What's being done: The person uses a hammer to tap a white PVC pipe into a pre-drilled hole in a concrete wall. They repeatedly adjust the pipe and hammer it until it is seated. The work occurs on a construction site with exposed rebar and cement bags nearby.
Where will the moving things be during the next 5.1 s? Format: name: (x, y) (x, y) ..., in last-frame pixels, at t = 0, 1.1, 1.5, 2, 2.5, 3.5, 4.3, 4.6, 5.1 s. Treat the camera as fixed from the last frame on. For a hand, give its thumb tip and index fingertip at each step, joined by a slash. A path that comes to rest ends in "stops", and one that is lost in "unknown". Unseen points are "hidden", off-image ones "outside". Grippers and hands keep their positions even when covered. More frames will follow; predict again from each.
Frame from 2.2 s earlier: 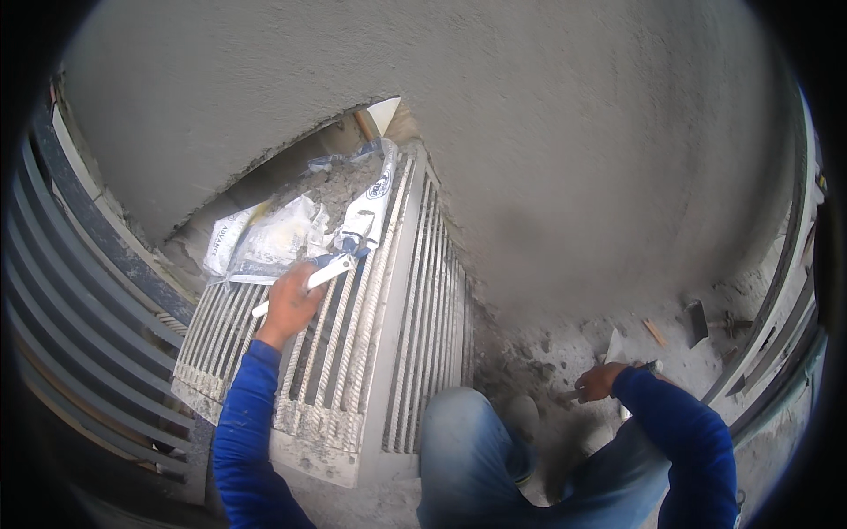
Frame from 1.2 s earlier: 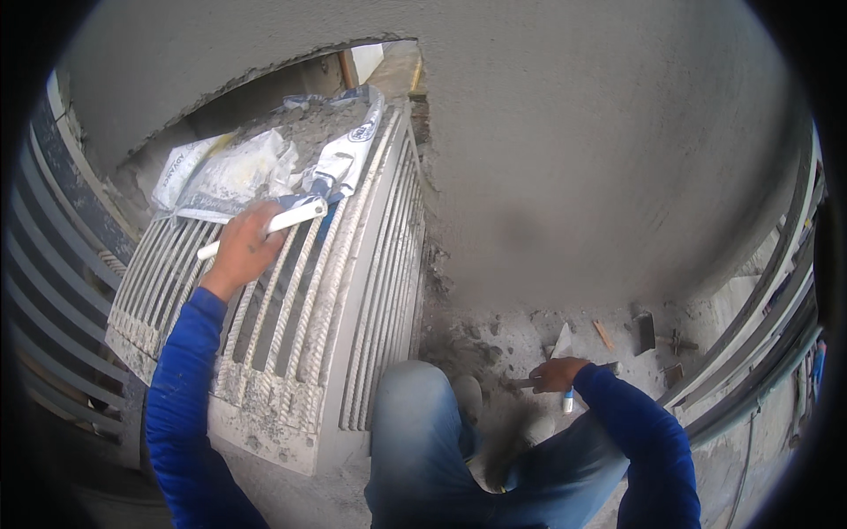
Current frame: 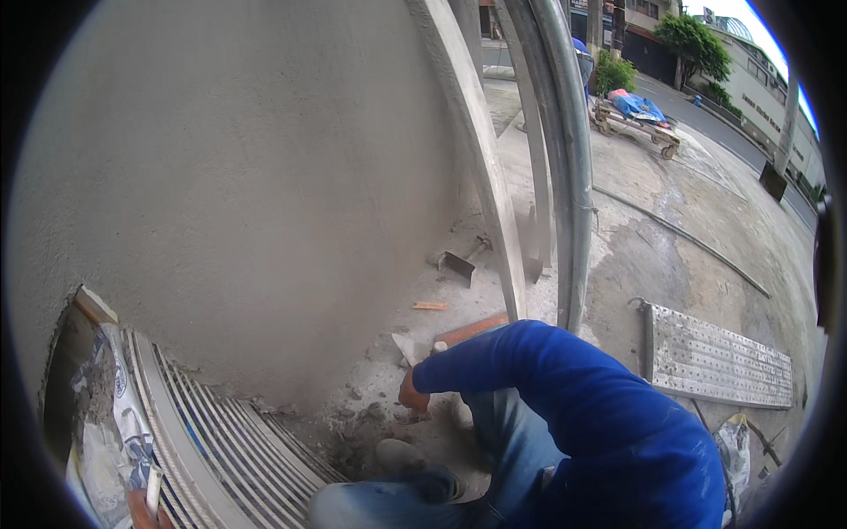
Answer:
white PVC pipe: (153, 500) (154, 504) (57, 398) (223, 358) (194, 399) (191, 398) (202, 408) (193, 375) (189, 357)
claw hammer: (418, 394) (435, 382) (421, 352) (401, 316) (333, 351) (183, 343) (316, 393) (295, 372) (116, 369)
left hand: (160, 518)/(145, 498) (162, 510)/(149, 489) (93, 440)/(57, 403) (239, 378)/(228, 370) (195, 405)/(213, 388) (195, 408)/(210, 394) (193, 411)/(206, 391) (192, 387)/(196, 370) (193, 372)/(196, 362)
right hand: (426, 411)/(421, 404) (435, 407)/(431, 399) (418, 367)/(412, 358) (395, 324)/(403, 322) (331, 355)/(326, 345) (194, 358)/(171, 327) (313, 394)/(312, 390) (300, 390)/(284, 353) (146, 371)/(97, 372)

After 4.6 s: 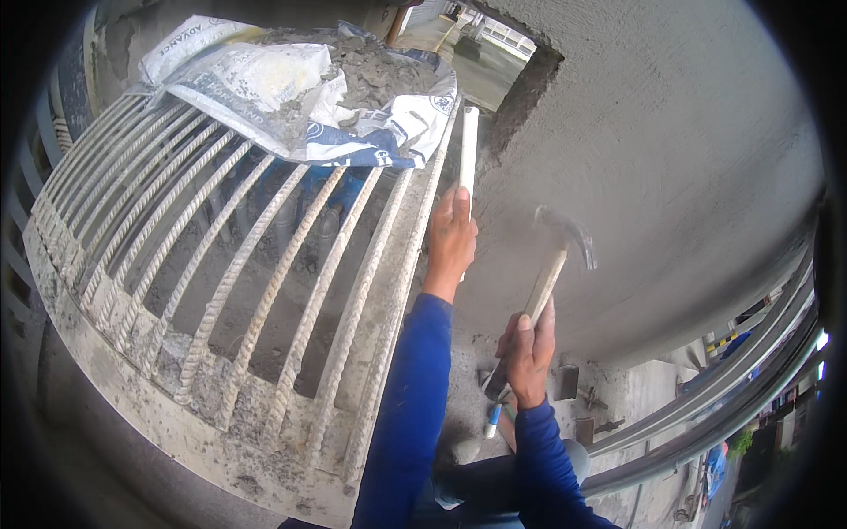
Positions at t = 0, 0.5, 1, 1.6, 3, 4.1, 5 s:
white PVC pipe: (467, 185) (468, 171) (460, 174) (468, 171) (468, 175) (465, 180) (466, 210)
claw hammer: (536, 304) (566, 129) (523, 127) (520, 136) (537, 130) (529, 149) (562, 374)
left hand: (463, 189)/(465, 184) (459, 180)/(457, 177) (456, 182)/(450, 178) (466, 178)/(459, 175) (470, 171)/(467, 172) (466, 181)/(463, 185) (466, 205)/(480, 214)
right hand: (525, 317)/(543, 286) (563, 168)/(562, 99) (531, 164)/(517, 111) (527, 160)/(521, 110) (546, 148)/(536, 110) (538, 176)/(528, 130) (586, 345)/(566, 352)

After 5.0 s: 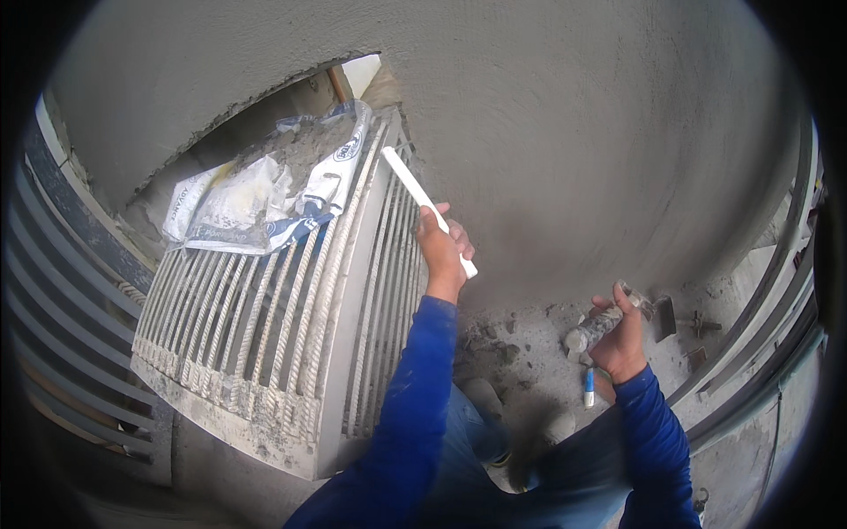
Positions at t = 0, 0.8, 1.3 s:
white PVC pipe: (430, 212) (402, 217) (436, 214)
claw hammer: (602, 324) (628, 318) (600, 303)
left hand: (424, 209)/(448, 207) (395, 216)/(420, 218) (445, 229)/(435, 224)
right hand: (617, 283)/(599, 298) (631, 270)/(611, 270) (608, 290)/(586, 301)

